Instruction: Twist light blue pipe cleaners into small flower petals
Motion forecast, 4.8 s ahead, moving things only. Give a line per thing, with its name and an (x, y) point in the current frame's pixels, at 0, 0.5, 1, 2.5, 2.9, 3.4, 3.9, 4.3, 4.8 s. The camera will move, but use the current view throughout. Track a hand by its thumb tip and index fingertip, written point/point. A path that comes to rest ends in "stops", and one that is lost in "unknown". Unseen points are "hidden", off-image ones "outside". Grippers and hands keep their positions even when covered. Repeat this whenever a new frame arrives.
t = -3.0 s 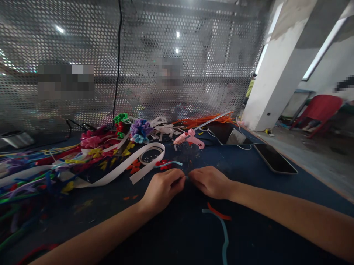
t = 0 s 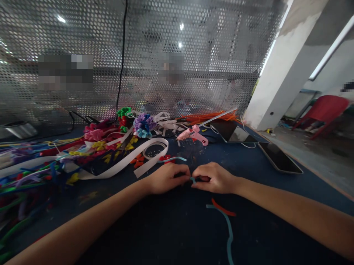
wire wrapped in light blue pipe cleaner: (192, 180) (191, 179) (191, 177) (192, 184) (193, 184) (193, 185) (191, 180) (193, 182) (192, 171)
left hand: (190, 178)/(188, 183) (189, 180)/(188, 184) (191, 178)/(186, 183) (190, 185)/(189, 188) (191, 184)/(189, 188) (190, 183)/(189, 187) (191, 183)/(188, 187) (190, 182)/(187, 187) (191, 170)/(187, 178)
right hand: (193, 187)/(193, 181) (193, 178)/(195, 176) (199, 180)/(196, 177) (198, 185)/(197, 187) (197, 184)/(197, 187) (192, 190)/(197, 186) (190, 184)/(196, 184) (190, 177)/(193, 179) (196, 176)/(196, 170)

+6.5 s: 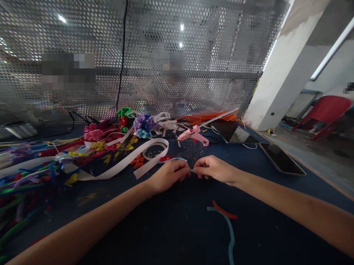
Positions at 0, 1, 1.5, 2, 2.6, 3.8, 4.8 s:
wire wrapped in light blue pipe cleaner: (192, 171) (195, 180) (150, 181) (184, 164) (153, 177) (191, 175) (148, 174)
light blue pipe cleaner: (231, 228) (230, 234) (234, 238) (211, 201) (216, 164) (212, 205) (197, 186)
short orange pipe cleaner: (224, 212) (224, 212) (218, 200) (213, 190) (189, 237) stops
left hand: (190, 168)/(188, 178) (192, 183)/(193, 182) (188, 181)/(195, 179) (183, 168)/(185, 169) (192, 185)/(198, 185) (190, 176)/(192, 176) (189, 179)/(191, 180)
right hand: (192, 171)/(194, 174) (211, 214)/(204, 205) (219, 207)/(210, 207) (205, 168)/(204, 172) (204, 153)/(196, 148) (193, 178)/(193, 176) (192, 176)/(196, 182)

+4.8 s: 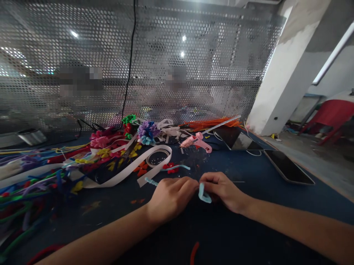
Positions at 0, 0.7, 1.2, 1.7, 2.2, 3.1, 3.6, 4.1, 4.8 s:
wire wrapped in light blue pipe cleaner: (153, 183) (157, 173) (156, 181) (153, 185) (149, 196) (162, 168) (180, 179) (182, 175) (154, 179)
light blue pipe cleaner: (202, 196) (206, 176) (200, 217) (200, 221) (195, 230) (197, 200) (201, 202) (206, 199) (192, 168)
left hand: (194, 189)/(196, 189) (195, 198)/(201, 194) (196, 190)/(197, 191) (196, 195)/(195, 195) (194, 196)/(191, 199) (198, 190)/(202, 184) unknown
right hand: (197, 185)/(201, 192) (200, 188)/(208, 192) (198, 187)/(204, 196) (199, 191)/(205, 200) (202, 198)/(205, 204) (200, 181)/(203, 189) (201, 183)/(203, 190) (201, 180)/(202, 186) (221, 159)/(223, 153)

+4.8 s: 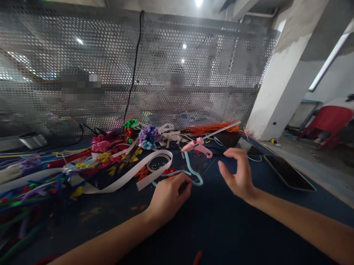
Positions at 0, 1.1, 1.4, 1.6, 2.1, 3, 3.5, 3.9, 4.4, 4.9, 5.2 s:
wire wrapped in light blue pipe cleaner: (156, 184) (198, 195) (201, 196) (200, 197) (203, 201) (198, 189) (199, 189) (198, 188) (201, 191) (209, 205) (215, 223)
light blue pipe cleaner: (194, 173) (191, 182) (194, 185) (207, 204) (221, 182) (202, 197) (205, 194) (205, 197) (220, 204) (239, 214) (251, 233)
left hand: (188, 184)/(190, 185) (191, 199)/(195, 202) (193, 200)/(197, 203) (194, 199)/(197, 202) (197, 202)/(200, 207) (192, 192)/(194, 194) (193, 192)/(195, 193) (192, 191)/(194, 193) (196, 195)/(201, 194) (202, 207)/(209, 211) (205, 220)/(208, 229)
right hand: (222, 164)/(224, 159) (204, 194)/(200, 196) (204, 200)/(205, 200) (203, 208)/(203, 199) (200, 189)/(207, 201) (211, 202)/(206, 203) (207, 195)/(203, 193) (210, 194)/(208, 197) (207, 198)/(203, 198) (216, 204)/(213, 205) (222, 219)/(222, 220)

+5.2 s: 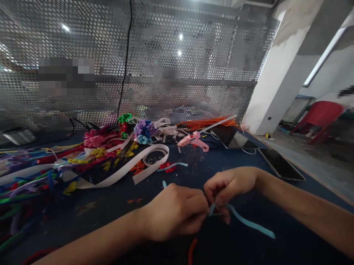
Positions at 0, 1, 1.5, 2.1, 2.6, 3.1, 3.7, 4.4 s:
wire wrapped in light blue pipe cleaner: (210, 213) (191, 175) (194, 180) (191, 186) (189, 173) (196, 188) (194, 186) (194, 184)
light blue pipe cleaner: (244, 221) (191, 181) (194, 188) (196, 174) (191, 189) (203, 174) (198, 183) (195, 206)
left hand: (200, 210)/(203, 218) (189, 177)/(190, 180) (187, 183)/(193, 180) (190, 185)/(190, 188) (184, 176)/(188, 177) (191, 186)/(194, 190) (189, 186)/(193, 188) (191, 186)/(195, 186)
right hand: (217, 208)/(217, 209) (191, 195)/(193, 202) (196, 196)/(208, 209) (200, 164)/(204, 173) (195, 207)/(199, 209) (210, 167)/(211, 174) (199, 186)/(199, 188) (207, 221)/(210, 229)

